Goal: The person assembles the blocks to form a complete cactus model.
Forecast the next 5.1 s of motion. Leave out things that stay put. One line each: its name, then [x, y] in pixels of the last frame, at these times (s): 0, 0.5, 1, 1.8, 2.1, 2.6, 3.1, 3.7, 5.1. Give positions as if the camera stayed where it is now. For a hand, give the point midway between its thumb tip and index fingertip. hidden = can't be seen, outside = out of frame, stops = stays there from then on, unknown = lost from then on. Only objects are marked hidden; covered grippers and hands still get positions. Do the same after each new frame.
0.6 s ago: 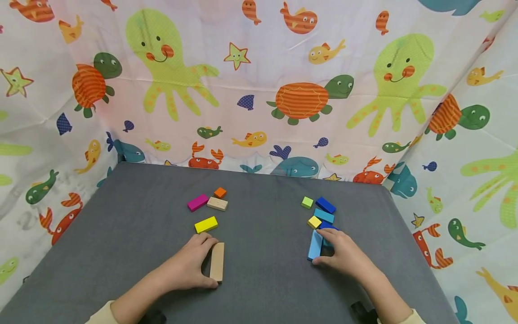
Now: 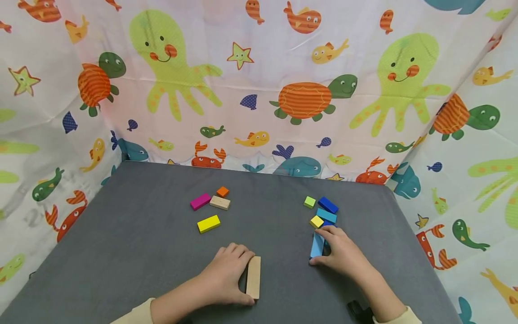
long natural wood block: [253, 277] [266, 284] stops
long light blue block: [316, 245] [317, 245] [309, 241] [277, 240] [272, 244] stops
left hand: [258, 277] [271, 284] [269, 284] [267, 283] [266, 282] [266, 282] [267, 284] [275, 272] [275, 272]
right hand: [313, 245] [315, 245] [308, 241] [277, 238] [272, 242] [269, 245] [267, 246] [289, 226] [306, 218]

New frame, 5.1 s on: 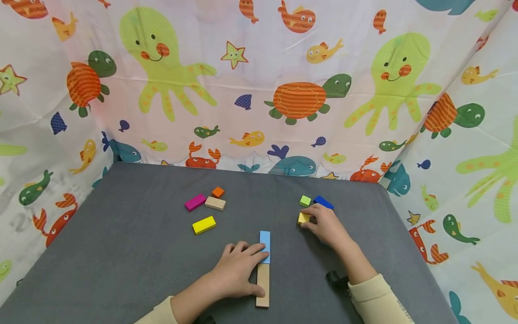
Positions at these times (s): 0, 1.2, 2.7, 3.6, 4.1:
small yellow cube: [303, 219] [267, 221] [265, 226] stops
right hand: [302, 218] [265, 221] [268, 219] [315, 228] [326, 240]

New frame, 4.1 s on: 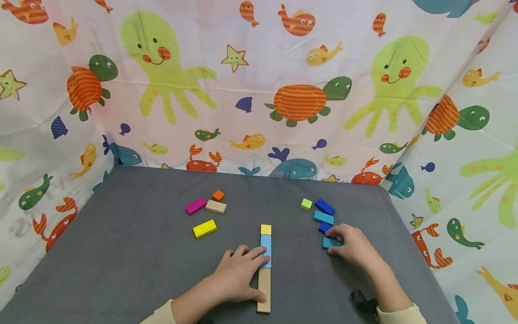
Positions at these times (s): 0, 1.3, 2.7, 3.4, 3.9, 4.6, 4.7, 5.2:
teal block: [332, 243] [295, 238] [282, 244] stops
dark blue block: [325, 228] [325, 228] hidden [329, 230] [328, 233] [325, 234] [323, 232] [298, 225]
right hand: [328, 242] [292, 237] [299, 228] [333, 235] [331, 234] [322, 232] [320, 230] [296, 223]

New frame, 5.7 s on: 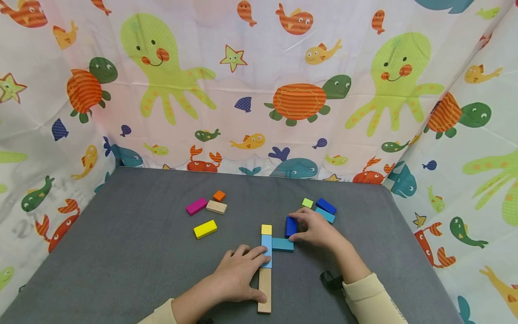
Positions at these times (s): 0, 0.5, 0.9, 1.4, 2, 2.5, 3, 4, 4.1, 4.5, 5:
dark blue block: [326, 206] [326, 206] [326, 206] [326, 206] [326, 206] [326, 205] [326, 205] [320, 213] [320, 218] [317, 228] [317, 229]
right hand: [290, 226] [289, 227] [289, 227] [287, 232] [321, 206] [330, 204] [330, 206] [324, 216] [322, 221] [318, 229] [317, 228]

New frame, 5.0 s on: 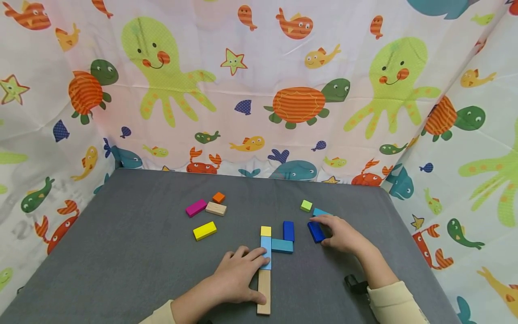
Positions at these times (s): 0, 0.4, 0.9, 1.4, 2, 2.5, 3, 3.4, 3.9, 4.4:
dark blue block: [316, 231] [312, 225] [297, 212] [291, 212] stops
right hand: [316, 230] [312, 223] [297, 210] [292, 209] [291, 211] [290, 211] [289, 224] stops

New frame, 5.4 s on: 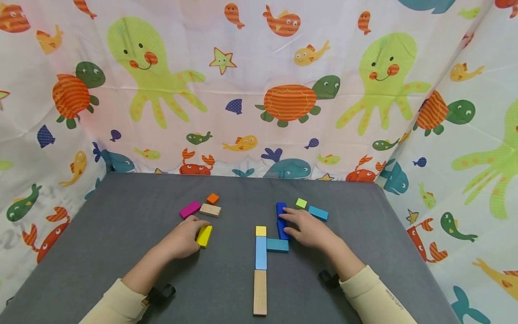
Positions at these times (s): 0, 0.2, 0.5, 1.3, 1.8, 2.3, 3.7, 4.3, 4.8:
yellow rectangular block: [204, 236] [205, 236] [212, 230] [257, 215] stops
left hand: [207, 235] [209, 235] [216, 229] [260, 213] [265, 215] [267, 215] [271, 246] [268, 257] [269, 258]

